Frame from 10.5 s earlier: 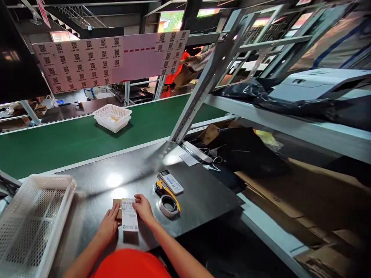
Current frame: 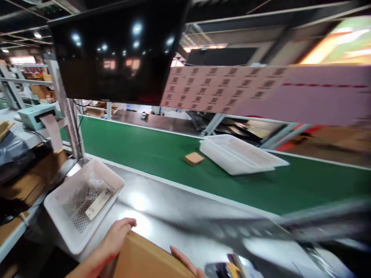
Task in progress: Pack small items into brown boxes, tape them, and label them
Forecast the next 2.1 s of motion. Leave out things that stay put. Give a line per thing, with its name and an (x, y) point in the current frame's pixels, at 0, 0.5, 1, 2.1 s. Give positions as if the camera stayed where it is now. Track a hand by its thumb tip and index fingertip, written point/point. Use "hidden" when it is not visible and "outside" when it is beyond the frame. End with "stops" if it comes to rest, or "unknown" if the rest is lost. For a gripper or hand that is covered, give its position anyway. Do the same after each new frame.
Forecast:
yellow tape dispenser: (227, 271) (227, 271) hidden (157, 268)
long brown cardboard box: (152, 260) (145, 258) (158, 267) (144, 254)
left hand: (130, 228)/(138, 224) (124, 241)/(133, 234) (133, 249)/(141, 239) (148, 244)/(144, 257)

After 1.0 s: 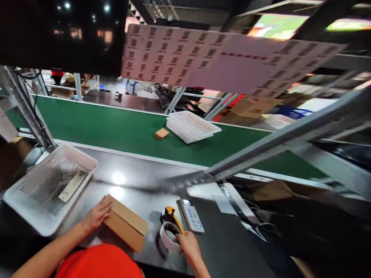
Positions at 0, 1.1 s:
long brown cardboard box: (125, 222) (115, 216)
left hand: (105, 215)/(112, 206) (117, 208)/(114, 219)

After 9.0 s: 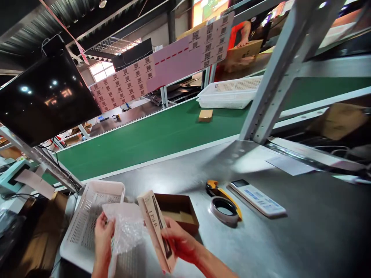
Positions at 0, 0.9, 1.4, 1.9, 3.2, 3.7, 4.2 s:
flat beige eyeliner package: (157, 230) (160, 224) (153, 236) (162, 240) (146, 214) (149, 219) (135, 219)
clear bubble wrap bag: (126, 226) (128, 225) (135, 218) (136, 206) (151, 213) (156, 217) (138, 210)
left hand: (110, 217)/(104, 214) (131, 217)/(122, 229) (137, 214)/(134, 220) (140, 221)/(146, 216) (174, 241)/(178, 230) (132, 216)/(120, 204) (135, 213)/(135, 210)
right hand: (161, 235)/(152, 231) (163, 227)/(153, 221) (158, 248)/(145, 231) (167, 247)/(153, 229) (169, 240)/(165, 231) unknown

